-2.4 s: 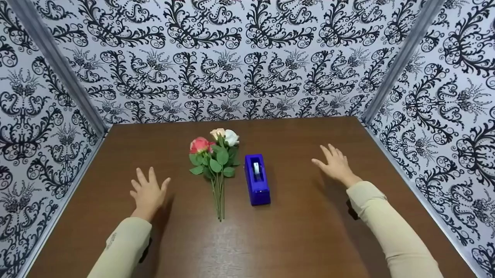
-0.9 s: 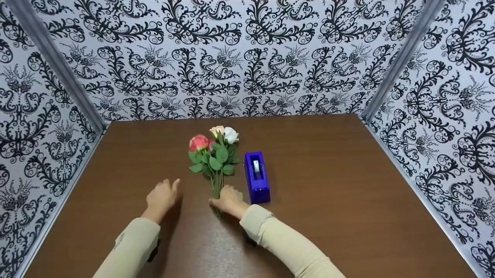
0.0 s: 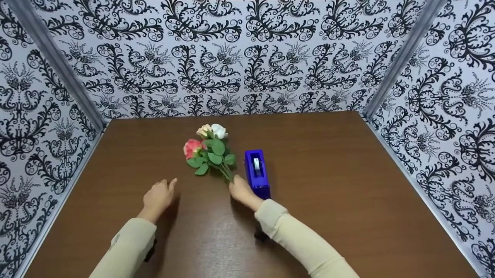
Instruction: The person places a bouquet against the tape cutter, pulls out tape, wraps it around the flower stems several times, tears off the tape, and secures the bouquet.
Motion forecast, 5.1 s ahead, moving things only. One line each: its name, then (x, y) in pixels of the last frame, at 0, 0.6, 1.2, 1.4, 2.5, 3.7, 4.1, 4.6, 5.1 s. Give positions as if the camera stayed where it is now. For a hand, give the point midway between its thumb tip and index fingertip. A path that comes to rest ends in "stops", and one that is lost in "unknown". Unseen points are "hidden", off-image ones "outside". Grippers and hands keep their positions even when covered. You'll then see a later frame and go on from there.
bouquet of artificial roses: (213, 155) (219, 211) (227, 219) (228, 218) (240, 215) (227, 210) stops
left hand: (172, 184) (148, 189) (186, 172) (218, 172) (259, 188) (262, 208) (263, 208) (263, 211) (263, 214)
right hand: (232, 186) (267, 213) (274, 209) (275, 207) (264, 175) (274, 216) stops

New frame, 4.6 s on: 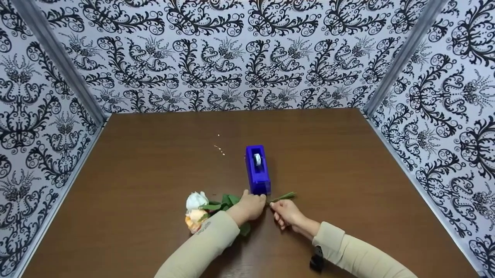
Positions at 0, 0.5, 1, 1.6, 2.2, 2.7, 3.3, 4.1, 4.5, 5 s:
bouquet of artificial roses: (225, 205) (227, 205) (225, 207) (223, 208) (237, 218) (216, 191) (215, 190) (218, 186) (218, 177) (218, 173)
left hand: (263, 206) (263, 209) (264, 209) (261, 209) (266, 209) (256, 202) (259, 196) unknown
right hand: (273, 211) (275, 210) (275, 206) (270, 200) (270, 197) unknown

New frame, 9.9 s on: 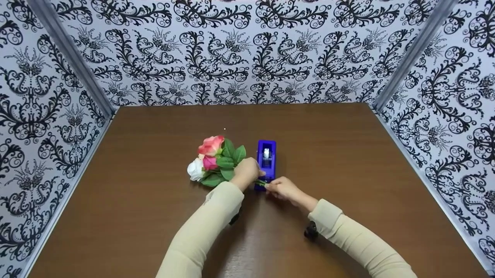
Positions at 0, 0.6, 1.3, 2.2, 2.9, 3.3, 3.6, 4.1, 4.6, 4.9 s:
bouquet of artificial roses: (224, 165) (221, 173) (224, 170) (226, 156) (229, 142) (232, 141) (233, 141) (241, 142) (232, 145) (234, 148)
left hand: (264, 176) (264, 177) (266, 176) (272, 201) (262, 176) (262, 179) (266, 179) (265, 182) (263, 179) (261, 179)
right hand: (269, 192) (268, 200) (268, 200) (271, 193) (264, 185) (269, 174) (268, 176) (263, 182) (265, 178) (263, 182)

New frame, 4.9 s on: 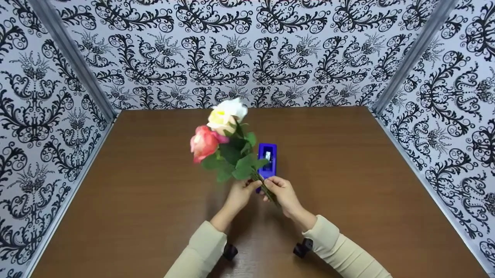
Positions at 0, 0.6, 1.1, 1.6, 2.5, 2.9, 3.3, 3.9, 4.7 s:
right hand: (264, 185) (263, 192) (263, 186) (260, 189) (261, 185) (258, 187) (258, 195) (263, 193) (264, 194)

